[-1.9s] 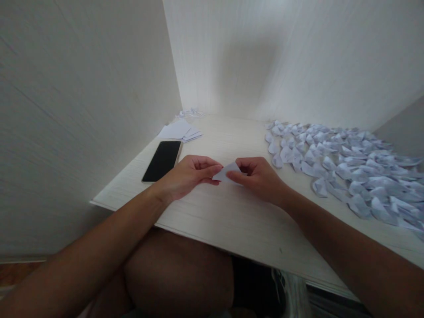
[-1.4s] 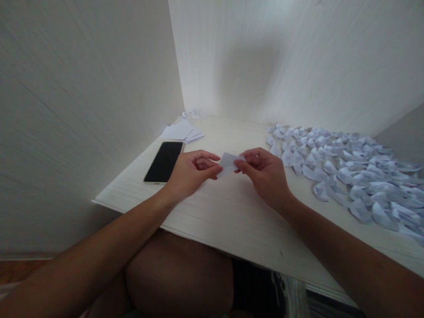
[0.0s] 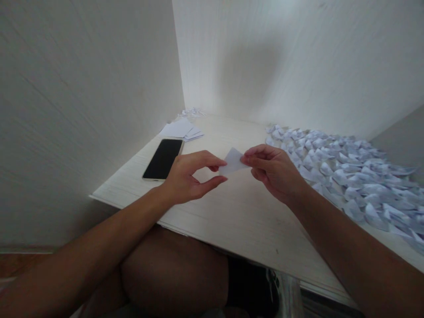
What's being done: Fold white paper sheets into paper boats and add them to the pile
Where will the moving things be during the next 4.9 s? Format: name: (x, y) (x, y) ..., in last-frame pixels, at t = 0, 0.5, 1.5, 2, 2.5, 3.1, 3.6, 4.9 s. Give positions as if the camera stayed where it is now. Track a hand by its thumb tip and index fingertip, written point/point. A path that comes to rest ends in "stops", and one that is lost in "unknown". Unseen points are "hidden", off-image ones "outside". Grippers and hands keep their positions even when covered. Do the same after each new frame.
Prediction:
folded white paper: (234, 161) (229, 157) (228, 154) (229, 157) (233, 156) (222, 178) (223, 174) (222, 180)
left hand: (225, 178)/(228, 166) (220, 166)/(222, 163) (224, 158)/(213, 153) (230, 161)/(220, 156) (223, 157)/(221, 158) (216, 176)/(215, 173) (216, 170)/(215, 171) (217, 183)/(223, 182)
right hand: (241, 158)/(247, 156) (245, 158)/(241, 154) (233, 157)/(241, 157) (229, 162)/(235, 157) (241, 159)/(240, 160) (231, 177)/(232, 176) (233, 170)/(229, 170) (229, 175)/(225, 177)

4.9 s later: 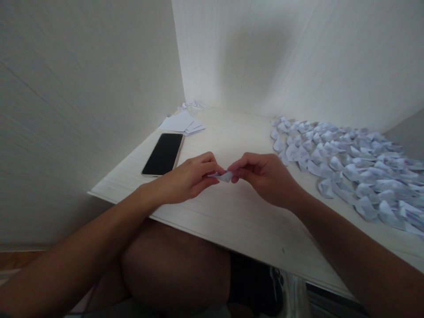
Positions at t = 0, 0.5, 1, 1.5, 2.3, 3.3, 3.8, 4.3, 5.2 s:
folded white paper: (225, 177) (225, 194) (229, 183) (232, 168) (232, 163) (235, 181) (230, 170) (221, 192) (220, 196)
left hand: (219, 179)/(225, 179) (218, 191)/(216, 196) (223, 172)/(221, 182) (219, 155)/(218, 168) (222, 153)/(220, 156) (232, 171)/(230, 172) (228, 161)/(231, 165) (227, 186)/(223, 184) (230, 185)/(222, 194)
right hand: (232, 171)/(228, 172) (232, 192)/(230, 193) (236, 178)/(240, 186) (244, 163)/(241, 170) (246, 157)/(242, 168) (245, 172)/(239, 167) (233, 163)/(233, 154) (225, 199)/(229, 191) (224, 202)/(235, 202)

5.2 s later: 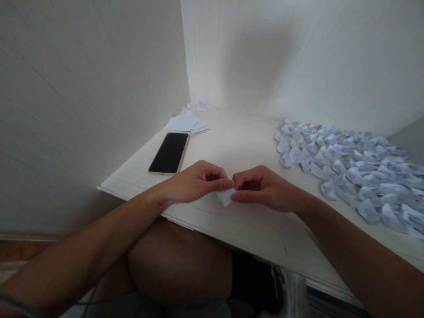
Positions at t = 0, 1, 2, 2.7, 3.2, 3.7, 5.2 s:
folded white paper: (226, 194) (227, 186) (230, 174) (229, 173) (232, 166) stops
left hand: (235, 184)/(227, 192) (237, 181)/(231, 181) (232, 184)/(228, 185) (237, 187)/(227, 182) (237, 174)/(232, 168) (233, 172)/(237, 165) (230, 165)/(228, 162)
right hand: (230, 199)/(240, 200) (225, 187)/(231, 188) (228, 172)/(231, 177) (228, 170)/(231, 177) (232, 169)/(231, 172) (233, 170)/(234, 173) (231, 168)/(226, 164)

